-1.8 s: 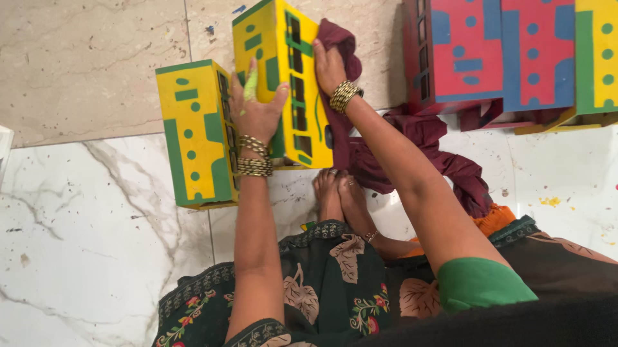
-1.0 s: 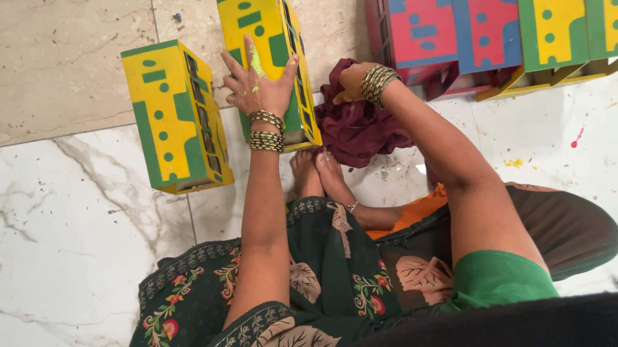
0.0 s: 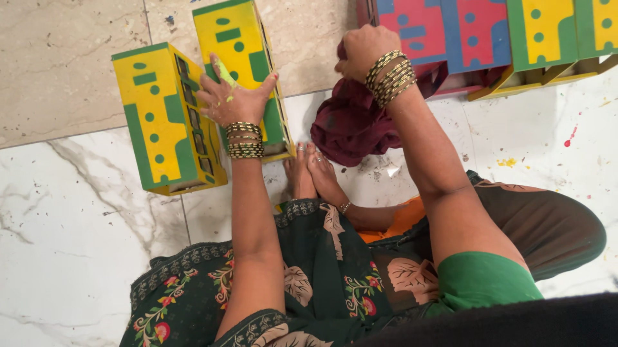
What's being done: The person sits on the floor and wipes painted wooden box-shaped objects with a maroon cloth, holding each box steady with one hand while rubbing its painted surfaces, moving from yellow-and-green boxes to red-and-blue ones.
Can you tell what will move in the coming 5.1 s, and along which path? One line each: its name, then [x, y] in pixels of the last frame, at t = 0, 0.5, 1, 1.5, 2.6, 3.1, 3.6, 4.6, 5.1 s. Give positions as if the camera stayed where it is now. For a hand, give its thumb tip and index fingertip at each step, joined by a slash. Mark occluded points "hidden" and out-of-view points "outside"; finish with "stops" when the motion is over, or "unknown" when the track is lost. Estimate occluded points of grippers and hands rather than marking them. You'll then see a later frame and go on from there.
yellow-and-green wooden bus box: [242, 82] [243, 83] [229, 72] [225, 68] [220, 58] [222, 55] [230, 52] [241, 58] [233, 50]
maroon cloth: [355, 120] [341, 151] [352, 115] [353, 117] [355, 116] [343, 117] [340, 118] [346, 126] [347, 121]
left hand: [275, 79]/[209, 55] [231, 77]/[222, 79] [210, 71]/[214, 67] [208, 71]/[216, 68] [209, 69]/[210, 63] [211, 65]/[215, 60] [216, 63]/[224, 61] [214, 65]/[226, 67] [211, 57]/[220, 59]
right hand: [339, 70]/[354, 55] [303, 153]/[307, 133] [247, 138]/[232, 107] [262, 97]/[263, 65] [243, 109]/[240, 68] [266, 83]/[260, 54] [269, 80]/[264, 60] [246, 137]/[231, 125] [253, 124]/[248, 114]

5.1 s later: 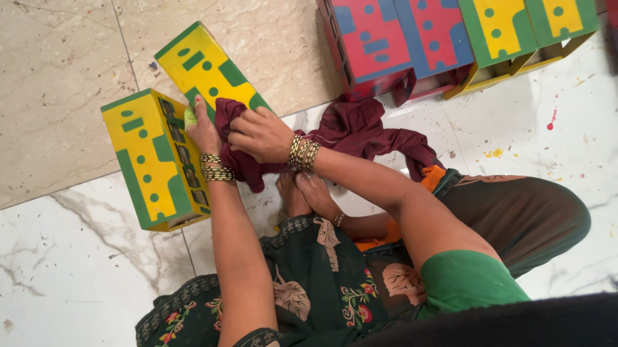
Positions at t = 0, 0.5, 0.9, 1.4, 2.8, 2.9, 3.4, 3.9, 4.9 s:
yellow-and-green wooden bus box: [215, 85] [217, 94] [214, 93] [219, 94] [226, 94] [226, 95] [221, 94] [221, 94] [223, 106]
maroon cloth: [333, 135] [340, 133] [345, 133] [347, 133] [352, 132] [353, 131] [344, 137] [340, 139] [346, 132]
right hand: [243, 151]/[237, 142] [277, 170]/[252, 176] [260, 175]/[245, 154] [261, 170]/[253, 161] [252, 159]/[249, 151] [254, 160]/[255, 155] [275, 175]/[279, 170] [300, 169]/[297, 168] [300, 119]/[299, 105]

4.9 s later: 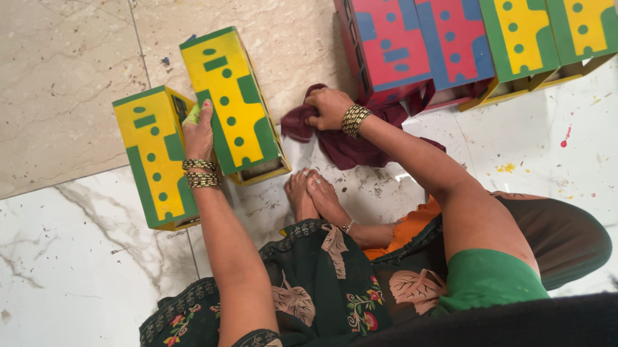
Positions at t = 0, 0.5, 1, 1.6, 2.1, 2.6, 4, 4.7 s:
yellow-and-green wooden bus box: [233, 104] [255, 110] [257, 110] [256, 108] [258, 107] [260, 107] [239, 108] [242, 108]
maroon cloth: [355, 137] [333, 111] [330, 103] [335, 113] [321, 106] [342, 128] [346, 127] [356, 128]
left hand: [207, 102]/[215, 99] [231, 101]/[238, 98] [232, 105]/[230, 102] [212, 93]/[222, 99] [212, 95]/[219, 95] [266, 104]/[220, 82] [252, 116]/[198, 79] [257, 118]/[204, 77]
right hand: [309, 122]/[310, 107] [274, 139]/[285, 120] [259, 111]/[259, 99] [245, 118]/[241, 89] [232, 122]/[218, 98] [275, 11]/[282, 20] [262, 114]/[261, 89] [280, 104]/[271, 98]

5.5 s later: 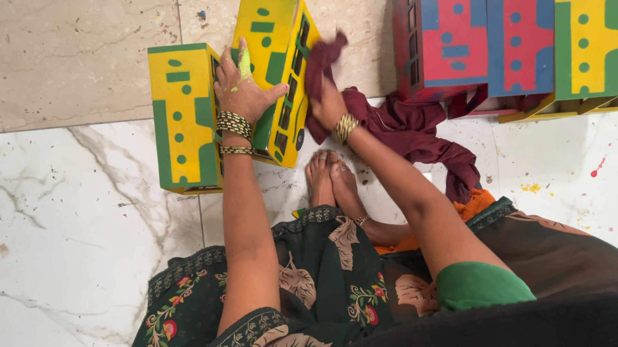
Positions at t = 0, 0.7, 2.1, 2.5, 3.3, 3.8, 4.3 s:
maroon cloth: [384, 120] [385, 123] [396, 131] [377, 129] [375, 123] [370, 127] [375, 134]
left hand: [285, 91]/[239, 38] [281, 90]/[235, 37] [277, 75]/[237, 36] [269, 66]/[238, 35] [279, 64]/[245, 32] [268, 66]/[235, 34] [283, 73]/[236, 32]
right hand: [311, 92]/[308, 62] [310, 91]/[315, 56] [302, 116]/[305, 123] [290, 112]/[306, 79] [289, 93]/[300, 64] [284, 144]/[287, 115] [283, 140]/[294, 121]

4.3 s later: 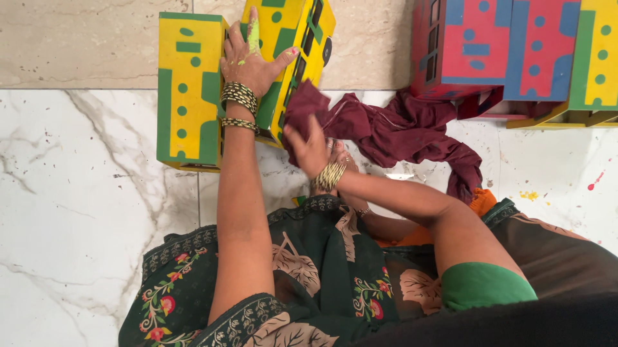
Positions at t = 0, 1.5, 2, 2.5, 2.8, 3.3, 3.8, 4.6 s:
yellow-and-green wooden bus box: [282, 63] [281, 68] [282, 69] [280, 70] [279, 70] [288, 70] [286, 71] [296, 72]
maroon cloth: [381, 127] [396, 126] [393, 129] [391, 130] [392, 130] [389, 128] [377, 121] hidden
left hand: [295, 56]/[250, 7] [289, 54]/[245, 13] [288, 51]/[243, 15] [280, 54]/[238, 24] [282, 50]/[235, 22] [305, 57]/[252, 29] [314, 57]/[253, 29] [268, 49]/[262, 43]
right hand: [288, 125]/[300, 107] [324, 113]/[328, 101] [301, 108]/[305, 117] [304, 109]/[298, 120] [300, 124]/[315, 139] [345, 104]/[358, 89] [352, 88]/[358, 89] unknown

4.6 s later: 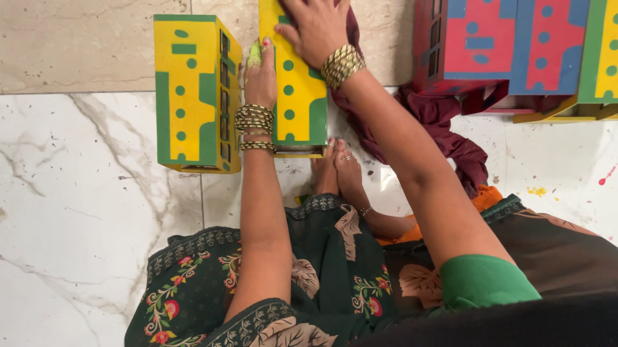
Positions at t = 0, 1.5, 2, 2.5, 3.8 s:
left hand: [268, 47]/[262, 41] [281, 52]/[261, 43] [270, 43]/[263, 42] [290, 41]/[260, 36] [285, 36]/[259, 27]

